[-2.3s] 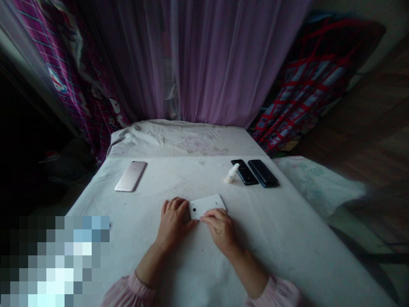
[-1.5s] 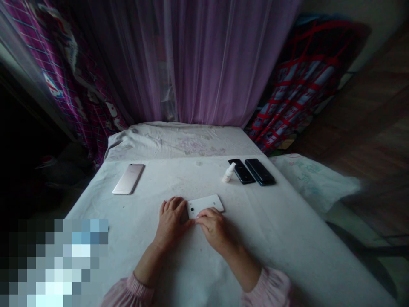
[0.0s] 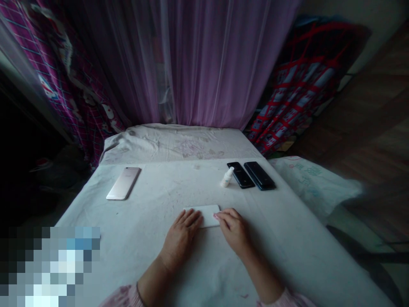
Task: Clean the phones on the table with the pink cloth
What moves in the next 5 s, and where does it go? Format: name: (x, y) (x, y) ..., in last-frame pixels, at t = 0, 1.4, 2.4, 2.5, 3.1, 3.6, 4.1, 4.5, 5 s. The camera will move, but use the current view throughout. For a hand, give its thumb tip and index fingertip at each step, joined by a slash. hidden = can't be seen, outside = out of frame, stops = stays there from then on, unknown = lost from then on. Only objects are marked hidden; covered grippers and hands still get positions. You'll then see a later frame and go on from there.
small pink cloth: (216, 217) (216, 214) (215, 219) (216, 227) (216, 224) (215, 212) (207, 209) (215, 211) (200, 211)
left hand: (195, 228)/(204, 218) (207, 260)/(208, 232) (207, 258)/(206, 230) (208, 258)/(207, 230) (209, 258)/(207, 230) (207, 258)/(206, 231) (211, 259)/(207, 231) stops
right hand: (221, 216)/(214, 217) (221, 215)/(213, 213) (221, 222)/(213, 219) (222, 228)/(213, 225) (222, 226)/(213, 223) (220, 215)/(212, 212) (211, 209)/(204, 209) (217, 211)/(212, 212) (202, 209)/(197, 211)

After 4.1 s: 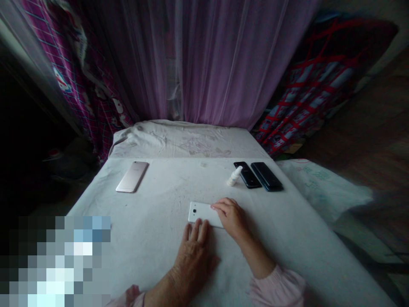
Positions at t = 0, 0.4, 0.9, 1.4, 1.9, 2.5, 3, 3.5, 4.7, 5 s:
white smartphone: (208, 215) (208, 215) (208, 215) (206, 214) (207, 214) (207, 212) (209, 207) (203, 212) (203, 209) (204, 208)
small pink cloth: (213, 206) (221, 209) (206, 207) (197, 205) (204, 206) (218, 203) (220, 206) (215, 204) (214, 206) (204, 221)
left hand: (217, 255)/(212, 227) (214, 255)/(213, 229) (217, 254)/(212, 227) (215, 254)/(211, 226) (213, 253)/(211, 227) (212, 247)/(211, 222) (198, 216)/(199, 198) (200, 226)/(192, 210) (195, 227)/(195, 208) (194, 223)/(193, 204)
right hand: (217, 206)/(210, 206) (223, 209)/(218, 209) (208, 205)/(203, 207) (200, 203)/(194, 205) (205, 204)/(200, 206) (221, 201)/(216, 203) (225, 209)/(217, 206) (220, 205)/(213, 202) (220, 207)/(211, 206) (210, 224)/(199, 224)

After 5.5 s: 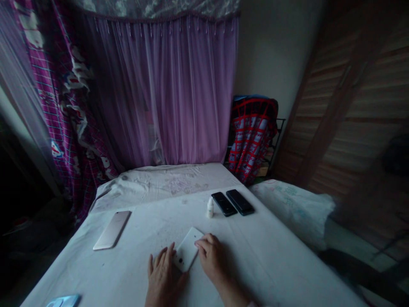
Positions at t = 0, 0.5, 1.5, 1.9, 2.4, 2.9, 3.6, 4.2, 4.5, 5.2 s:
small pink cloth: (197, 245) (202, 241) (190, 246) (194, 246) (182, 257) (177, 254) (185, 265) (187, 265) (182, 262) (186, 276)
left hand: (176, 273)/(174, 246) (178, 276)/(175, 244) (182, 274)/(178, 253) (182, 275)/(178, 253) (180, 275)/(175, 255) (181, 275)/(176, 255) (182, 277)/(177, 254) (182, 279)/(177, 254) stops
right hand: (201, 246)/(193, 247) (205, 243)/(199, 243) (194, 244)/(189, 247) (197, 244)/(192, 247) (187, 254)/(181, 258) (179, 255)/(174, 259) (187, 263)/(181, 269) (188, 262)/(184, 270) (185, 262)/(178, 268) (187, 273)/(183, 281)

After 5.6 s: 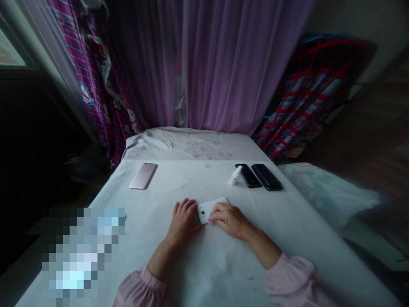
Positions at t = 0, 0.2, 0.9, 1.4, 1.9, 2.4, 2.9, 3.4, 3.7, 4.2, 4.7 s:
white smartphone: (212, 210) (212, 209) (212, 210) (214, 211) (210, 211) (202, 225) stops
small pink cloth: (210, 220) (204, 215) (203, 206) (203, 211) (219, 200) (217, 218) (198, 202) (196, 202) (202, 216) (205, 213) (206, 206)
left hand: (199, 225)/(198, 205) (202, 224)/(199, 206) (201, 224)/(199, 205) (201, 225)/(199, 206) (192, 218)/(190, 210) (198, 228)/(192, 215) (206, 243)/(200, 221) (202, 242)/(205, 230) (200, 246)/(208, 240) stops
right hand: (211, 219)/(207, 224) (207, 215)/(202, 219) (206, 206)/(200, 208) (208, 211)/(200, 212) (224, 201)/(218, 200) (221, 220)/(214, 219) (200, 199)/(197, 201) (198, 200)/(193, 202) (204, 214)/(198, 217) (211, 213)/(202, 213) (211, 206)/(203, 206)

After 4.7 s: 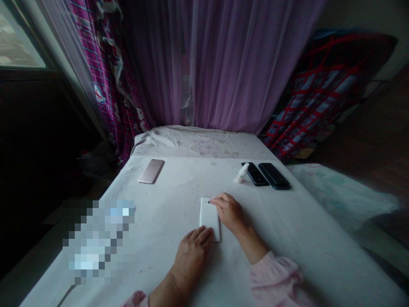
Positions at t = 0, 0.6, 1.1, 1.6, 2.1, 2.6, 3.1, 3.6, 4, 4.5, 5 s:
small pink cloth: (212, 201) (214, 216) (214, 209) (213, 198) (223, 211) (221, 206) (225, 216) (222, 203) (220, 215) (221, 204) (221, 206)
left hand: (206, 241)/(214, 235) (206, 241)/(214, 235) (206, 241)/(215, 235) (208, 241)/(213, 232) (206, 242)/(209, 215) (209, 228)/(208, 208) (208, 225)/(208, 205) (205, 224)/(203, 203) stops
right hand: (217, 202)/(209, 201) (219, 216)/(210, 215) (220, 210)/(212, 210) (218, 199)/(210, 198) (227, 211)/(221, 211) (223, 207)/(217, 207) (229, 216)/(221, 216) (226, 205)/(219, 205) (226, 216)/(216, 217) (226, 207)/(217, 207) (226, 208)/(217, 207)

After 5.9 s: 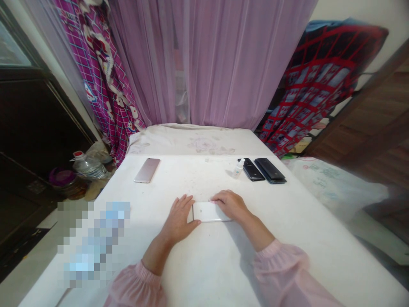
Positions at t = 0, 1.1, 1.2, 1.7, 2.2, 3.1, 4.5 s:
white smartphone: (212, 211) (212, 212) (212, 212) (212, 212) (213, 213) (210, 220) (212, 219)
small pink cloth: (213, 200) (206, 201) (209, 204) (208, 202) (209, 203) (205, 206) (217, 199)
left hand: (197, 220)/(196, 202) (197, 221)/(196, 202) (197, 221)/(196, 203) (198, 220)/(196, 203) (199, 221)/(197, 203) (219, 240)/(203, 208) (218, 236)/(202, 209)
right hand: (216, 200)/(210, 202) (210, 200)/(204, 202) (212, 204)/(206, 206) (212, 202)/(206, 203) (212, 204)/(205, 205) (209, 206)/(202, 207) (219, 200)/(212, 200)

